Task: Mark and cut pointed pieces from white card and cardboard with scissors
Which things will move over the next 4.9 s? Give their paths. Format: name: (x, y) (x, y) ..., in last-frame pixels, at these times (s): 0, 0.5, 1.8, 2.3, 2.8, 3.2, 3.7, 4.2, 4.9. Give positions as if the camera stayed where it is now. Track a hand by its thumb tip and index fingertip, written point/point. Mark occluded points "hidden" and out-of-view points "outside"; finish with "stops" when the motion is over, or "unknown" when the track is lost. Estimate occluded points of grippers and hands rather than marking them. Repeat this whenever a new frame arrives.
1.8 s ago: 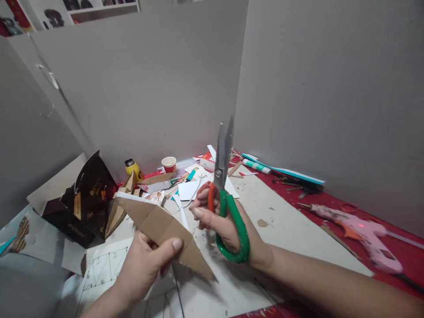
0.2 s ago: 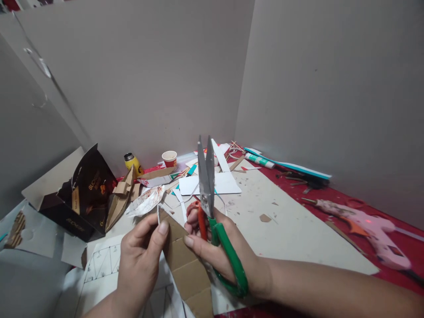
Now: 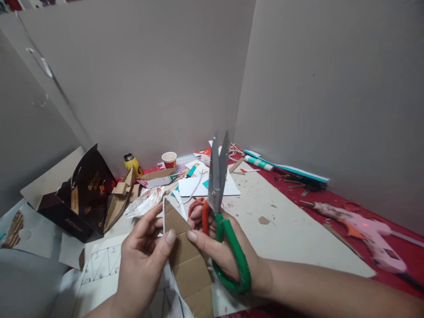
green and orange handled scissors: (217, 208) (221, 203) (182, 240) (183, 245) (184, 245) (185, 245) (189, 248) (187, 248) (194, 240)
pointed brown cardboard piece: (188, 265) (188, 256) (156, 266) (155, 267) (156, 265) (156, 265) (158, 272) (162, 272) (160, 268)
left hand: (173, 228)/(164, 206) (182, 237)/(179, 214) (142, 221)/(148, 216) (137, 215)/(136, 212) (139, 217)/(137, 214) (141, 217)/(138, 215) (142, 220)/(139, 218) (150, 222)/(148, 222) (157, 219)/(154, 218)
right hand: (187, 232)/(193, 220) (192, 222)/(196, 214) (174, 280)/(184, 259) (174, 283)/(181, 262) (174, 281)/(183, 262) (177, 280)/(187, 264) (179, 279)/(196, 266) (181, 286)/(188, 266) (184, 266)/(196, 256)

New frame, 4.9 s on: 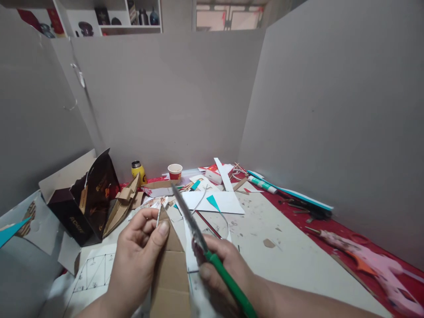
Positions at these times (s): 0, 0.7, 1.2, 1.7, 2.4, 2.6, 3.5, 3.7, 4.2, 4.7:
green and orange handled scissors: (204, 249) (214, 216) (256, 207) (241, 238) (242, 241) (224, 231) (215, 215) (228, 207) (228, 210) (241, 203)
pointed brown cardboard piece: (172, 271) (178, 293) (168, 219) (157, 218) (153, 213) (132, 207) (127, 206) (164, 225) (201, 258) (212, 270)
left hand: (171, 222)/(166, 221) (194, 241)/(194, 236) (193, 231)/(195, 232) (176, 221)/(168, 254) (172, 216)/(168, 227) (160, 213)/(154, 225) (157, 213)/(146, 235) (188, 236)/(172, 260) (215, 267)/(204, 275) (222, 289)/(209, 299)
right hand: (196, 272)/(204, 268) (201, 243)/(207, 240) (223, 209)/(226, 216) (208, 242)/(211, 243) (206, 246)/(210, 242) (204, 238)/(208, 236) (203, 228)/(209, 229) (202, 235)/(208, 230) (205, 233)/(213, 225) (213, 223)/(221, 220)

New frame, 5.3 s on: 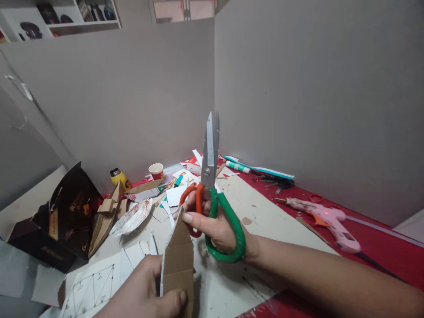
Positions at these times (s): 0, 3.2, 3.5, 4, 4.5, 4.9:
green and orange handled scissors: (209, 185) (202, 193) (178, 234) (173, 246) stops
pointed brown cardboard piece: (179, 268) (169, 265) (146, 269) (148, 268) (149, 270) (151, 270)
pointed white card piece: hidden (168, 231) (134, 216) hidden hidden hidden
left hand: (191, 295)/(186, 295) (154, 252)/(152, 233) (130, 242)/(123, 223) (132, 243)/(125, 221) (134, 245)/(126, 221) (136, 246)/(128, 223)
right hand: (180, 215)/(187, 208) (178, 219)/(187, 218) (168, 264)/(174, 249) (163, 283)/(176, 262) (164, 280)/(178, 264) (165, 283)/(174, 268)

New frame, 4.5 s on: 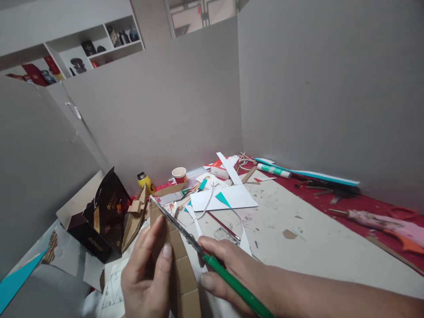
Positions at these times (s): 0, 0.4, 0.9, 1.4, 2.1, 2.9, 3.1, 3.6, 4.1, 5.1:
green and orange handled scissors: (202, 254) (202, 254) (203, 256) (203, 253) (211, 222) (228, 208) (228, 205) (212, 217) (208, 216) (210, 209)
pointed brown cardboard piece: (180, 269) (182, 270) (183, 270) (186, 272) (183, 266) (169, 234) (181, 246) (194, 272) stops
pointed white card piece: hidden hidden hidden hidden hidden (196, 222) (196, 221) (192, 243) (193, 244) (182, 237)
left hand: (165, 244)/(157, 221) (166, 245)/(159, 223) (168, 245)/(162, 223) (174, 245)/(169, 223) (170, 234)/(155, 209) (155, 213)/(142, 198) (173, 217)/(165, 204) (188, 233)/(193, 244) (183, 229)/(182, 220) (171, 219)/(171, 212)
right hand: (194, 283)/(208, 270) (195, 285)/(203, 274) (197, 286)/(202, 278) (195, 280)/(201, 272) (197, 244)/(210, 250) (207, 224)/(213, 226) (207, 221)/(213, 224) (200, 242)/(206, 240) (201, 243)/(206, 239) (213, 218)/(221, 217)

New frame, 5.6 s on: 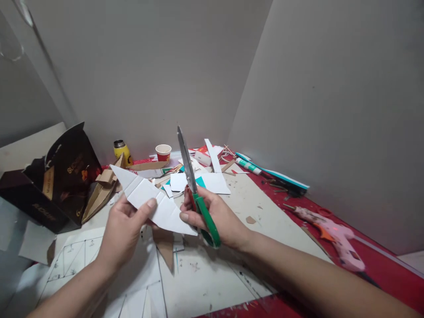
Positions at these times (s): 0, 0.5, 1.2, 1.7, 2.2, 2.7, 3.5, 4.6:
green and orange handled scissors: (195, 192) (207, 184) (246, 160) (221, 155) (197, 184) (191, 184) (197, 193) (198, 190)
pointed white card piece: (154, 202) (117, 194) (151, 159) (151, 201) (166, 261) (151, 229) (126, 238) (130, 269)
left hand: (159, 201)/(155, 197) (152, 197)/(150, 196) (123, 172)/(123, 170) (146, 186)/(147, 186) (176, 224)/(171, 228) (155, 198)/(147, 204) (133, 203)/(124, 204) (140, 224)/(133, 225)
right hand: (174, 222)/(187, 205) (184, 203)/(192, 199) (209, 178)/(219, 175) (204, 182)/(212, 176) (183, 208)/(193, 197) (186, 195)/(192, 194) (205, 198)/(208, 197) (192, 209)/(197, 205)

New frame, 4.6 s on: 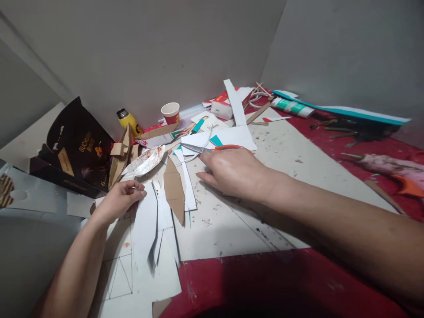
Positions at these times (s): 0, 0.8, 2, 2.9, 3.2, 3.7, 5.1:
pointed white card piece: (146, 225) (140, 210) (187, 204) (179, 209) (174, 211) (175, 215) (181, 221)
white card with zigzag points: (161, 221) (161, 221) (144, 226) (157, 218) (159, 224) (161, 228) (169, 226)
left hand: (149, 191)/(144, 193) (140, 176)/(131, 164) (129, 191)/(127, 191) (153, 176)/(162, 176) (157, 179)/(165, 184) (164, 182)/(168, 189) (174, 201)/(172, 186)
right hand: (200, 172)/(208, 168) (196, 164)/(200, 167) (181, 179)/(188, 171) (178, 180)/(188, 187) (174, 184)/(185, 191) (175, 187)/(184, 192) (179, 186)/(189, 191)

